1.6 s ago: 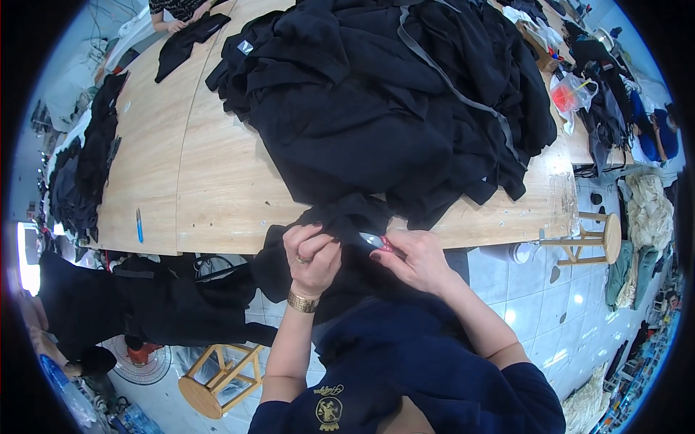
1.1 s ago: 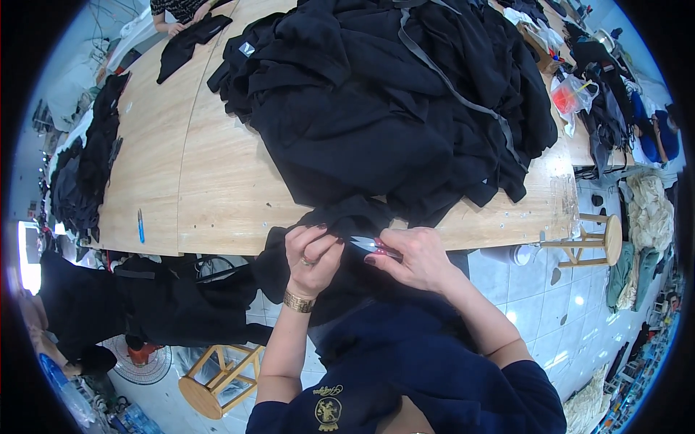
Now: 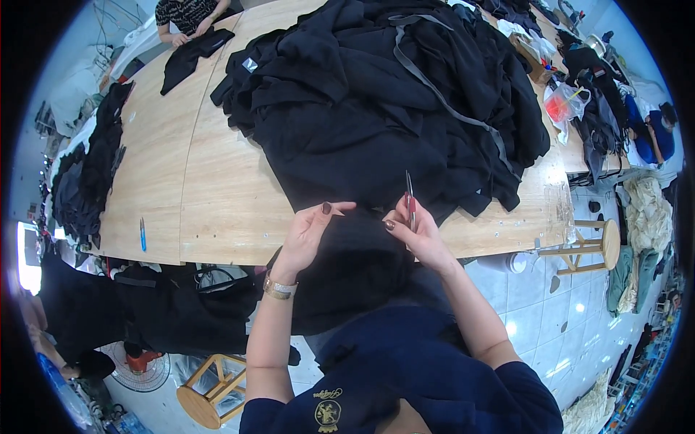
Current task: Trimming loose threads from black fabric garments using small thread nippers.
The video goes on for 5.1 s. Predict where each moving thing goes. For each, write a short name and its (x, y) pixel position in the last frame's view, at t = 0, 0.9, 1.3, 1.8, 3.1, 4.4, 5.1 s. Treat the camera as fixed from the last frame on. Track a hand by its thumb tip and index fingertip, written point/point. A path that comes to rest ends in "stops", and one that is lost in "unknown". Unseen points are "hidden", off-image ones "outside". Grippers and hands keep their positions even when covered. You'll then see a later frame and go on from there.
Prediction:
red-handled thread nippers: (410, 201) (410, 179) (401, 198) (431, 191) (404, 199) (395, 204) (415, 196)
black garment piece with label: (347, 260) (346, 258) (338, 258) (345, 257) (323, 249) (338, 262) (329, 256)
left hand: (332, 207)/(344, 219) (311, 193)/(337, 221) (299, 172)/(294, 178) (309, 191)/(303, 199) (353, 249)/(350, 248) (344, 225)/(339, 214) (323, 247)/(332, 266)
right hand: (385, 226)/(404, 219) (373, 201)/(391, 201) (379, 226)/(398, 212) (409, 214)/(426, 206) (377, 216)/(386, 210) (380, 223)/(397, 218) (389, 205)/(403, 202)

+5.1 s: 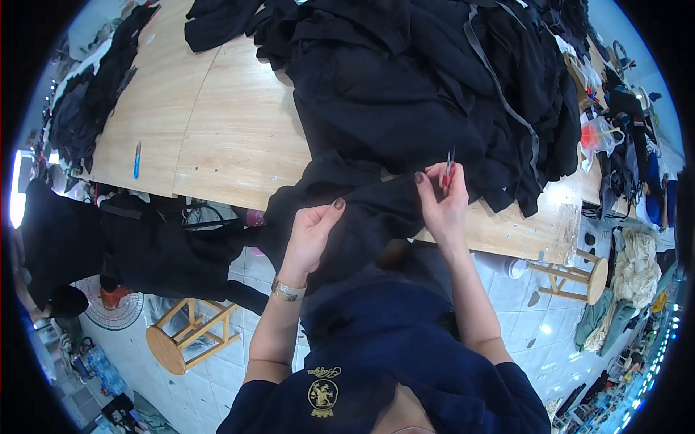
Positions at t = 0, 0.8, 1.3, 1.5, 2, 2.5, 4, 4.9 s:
red-handled thread nippers: (447, 174) (351, 144) (474, 195) (471, 198) (490, 201) (502, 189) hidden (417, 186)
black garment piece with label: (342, 215) (334, 229) (345, 195) (358, 201) (366, 227) (212, 105) (223, 90) (223, 90)
black garment piece with label: (347, 16) (347, 16) (347, 16) (347, 16) (347, 16) (347, 16) (319, 194) (322, 199)
left hand: (338, 203)/(343, 226) (273, 199)/(269, 196) (274, 266)/(266, 264) (290, 227)/(277, 225) (349, 238)/(362, 207) (163, 69)/(155, 25) (350, 204)/(337, 209) (360, 208)/(363, 197)
right hand: (419, 176)/(433, 177) (356, 165)/(362, 152) (461, 210)/(465, 200) (459, 212)/(465, 204) (462, 226)/(482, 217) (469, 204)/(490, 199) (394, 224)/(418, 198) (386, 199)/(403, 198)

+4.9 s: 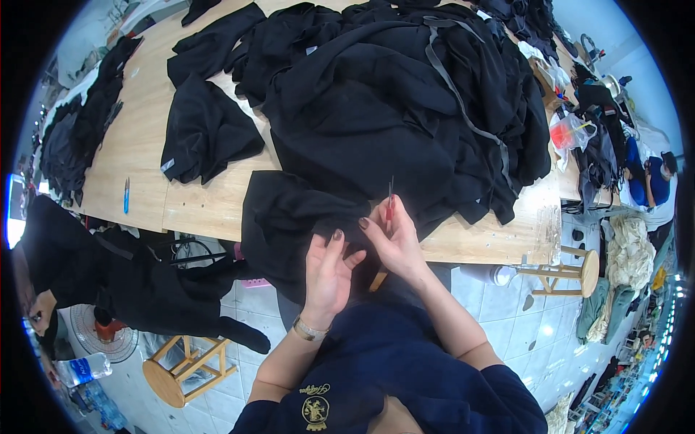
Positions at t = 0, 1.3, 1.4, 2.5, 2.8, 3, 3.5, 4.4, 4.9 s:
red-handled thread nippers: (390, 208) (461, 184) (446, 179) (398, 184) (385, 195) (368, 221) (354, 222) (362, 204) (419, 188)
left hand: (338, 235)/(340, 224) (315, 226)/(314, 208) (317, 227)/(314, 208) (325, 232)/(305, 218) (340, 228)/(339, 213) (337, 231)/(334, 220) (304, 226)/(303, 217) (309, 225)/(310, 216) (349, 246)/(342, 228)
right hand: (362, 224)/(378, 221) (432, 216)/(446, 203) (406, 203)/(427, 196) (361, 214)/(384, 203) (346, 231)/(370, 217) (336, 245)/(353, 226) (346, 238)/(368, 229) (346, 217)/(367, 217) (387, 197)/(384, 205)

